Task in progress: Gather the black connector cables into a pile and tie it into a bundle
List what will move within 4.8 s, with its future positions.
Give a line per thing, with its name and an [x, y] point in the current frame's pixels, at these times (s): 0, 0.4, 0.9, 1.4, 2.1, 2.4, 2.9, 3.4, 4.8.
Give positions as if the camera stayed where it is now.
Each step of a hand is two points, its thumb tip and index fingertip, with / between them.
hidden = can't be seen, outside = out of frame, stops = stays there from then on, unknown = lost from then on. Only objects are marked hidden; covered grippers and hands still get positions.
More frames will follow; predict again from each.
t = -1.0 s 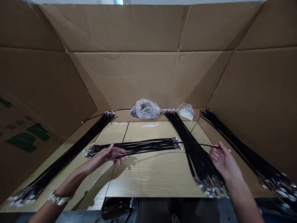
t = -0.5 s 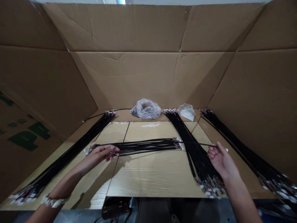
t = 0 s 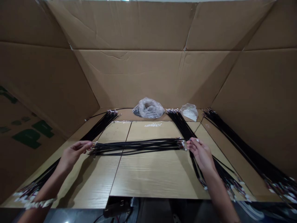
black cable with white connectors: hidden hidden hidden hidden hidden hidden hidden [211, 135] [158, 124]
left hand: [95, 144]/[91, 143] [90, 146]/[88, 146] [90, 150]/[88, 149] [92, 148]/[92, 146] [84, 141]/[93, 140] [81, 143]/[88, 141] unknown
right hand: [190, 138]/[191, 140] [183, 137]/[186, 140] [182, 139]/[185, 141] [181, 140]/[183, 143] [179, 139]/[178, 135] [184, 140]/[183, 134] [194, 145]/[192, 145] [207, 130]/[205, 127] [167, 150]/[166, 143]

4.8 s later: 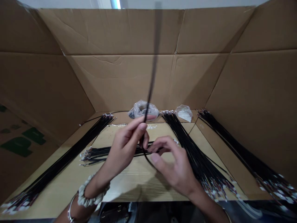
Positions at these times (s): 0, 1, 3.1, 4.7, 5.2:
black cable with white connectors: [144, 129] [177, 150] hidden hidden hidden
left hand: [151, 126]/[157, 119] [126, 159]/[133, 166] [76, 155]/[79, 156] [64, 161]/[65, 161] [72, 158]/[75, 159]
right hand: [152, 155]/[152, 147] [202, 140]/[200, 144] unknown

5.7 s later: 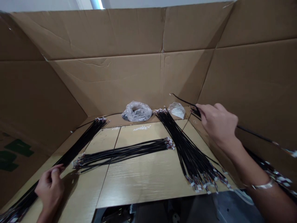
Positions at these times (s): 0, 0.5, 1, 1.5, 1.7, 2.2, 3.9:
black cable with white connectors: [223, 121] [152, 157] [153, 128] [190, 135] [192, 134] [187, 136] [123, 153]
left hand: [58, 169]/[61, 170] [103, 127]/[109, 123] [147, 145]/[156, 130] [147, 165]/[152, 167] [138, 162]/[143, 163] [130, 163]/[131, 161] [73, 162]/[71, 166]
right hand: [201, 111]/[195, 109] [155, 157]/[148, 155] [149, 150]/[151, 146] [197, 120]/[193, 130] [197, 122]/[194, 131] [184, 126]/[182, 134] [162, 141]/[169, 139]

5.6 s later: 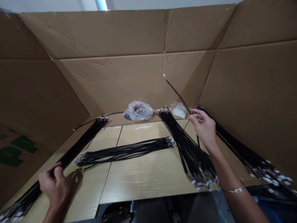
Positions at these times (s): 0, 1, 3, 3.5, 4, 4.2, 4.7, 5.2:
black cable with white connectors: [196, 124] [163, 149] hidden hidden hidden hidden hidden hidden
right hand: [191, 116]/[190, 112] [165, 143]/[167, 145] [161, 144]/[163, 147] [162, 144]/[163, 147] [164, 146]/[164, 148] [168, 143]/[169, 145] [180, 138]/[181, 138] [183, 134]/[181, 134]

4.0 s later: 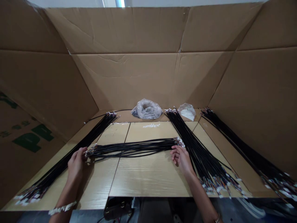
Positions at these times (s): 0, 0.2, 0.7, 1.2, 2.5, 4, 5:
black cable with white connectors: hidden hidden hidden [195, 138] [223, 109] [196, 131] [195, 134]
right hand: [174, 146]/[173, 148] [179, 143]/[178, 146] [188, 139]/[190, 140] [192, 136]/[190, 136] [209, 104]/[205, 101] [209, 120]/[204, 126] [206, 129]/[203, 133]

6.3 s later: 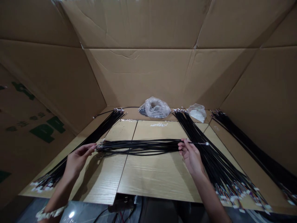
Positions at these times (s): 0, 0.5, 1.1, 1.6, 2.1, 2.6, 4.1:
black cable with white connectors: [152, 141] [146, 143] hidden hidden hidden hidden hidden
black cable with white connectors: hidden hidden hidden hidden [203, 147] [227, 131] [201, 142]
left hand: [99, 146]/[95, 146] [96, 144]/[93, 145] [95, 144]/[93, 144] [91, 144]/[90, 145] [116, 151]/[118, 148] [144, 135]/[143, 135] [212, 143]/[204, 154]
right hand: [184, 140]/[182, 141] [179, 145]/[178, 143] [182, 144]/[180, 149] [198, 144]/[197, 147] [200, 145]/[201, 148] [218, 125]/[215, 124] [195, 111]/[194, 122]

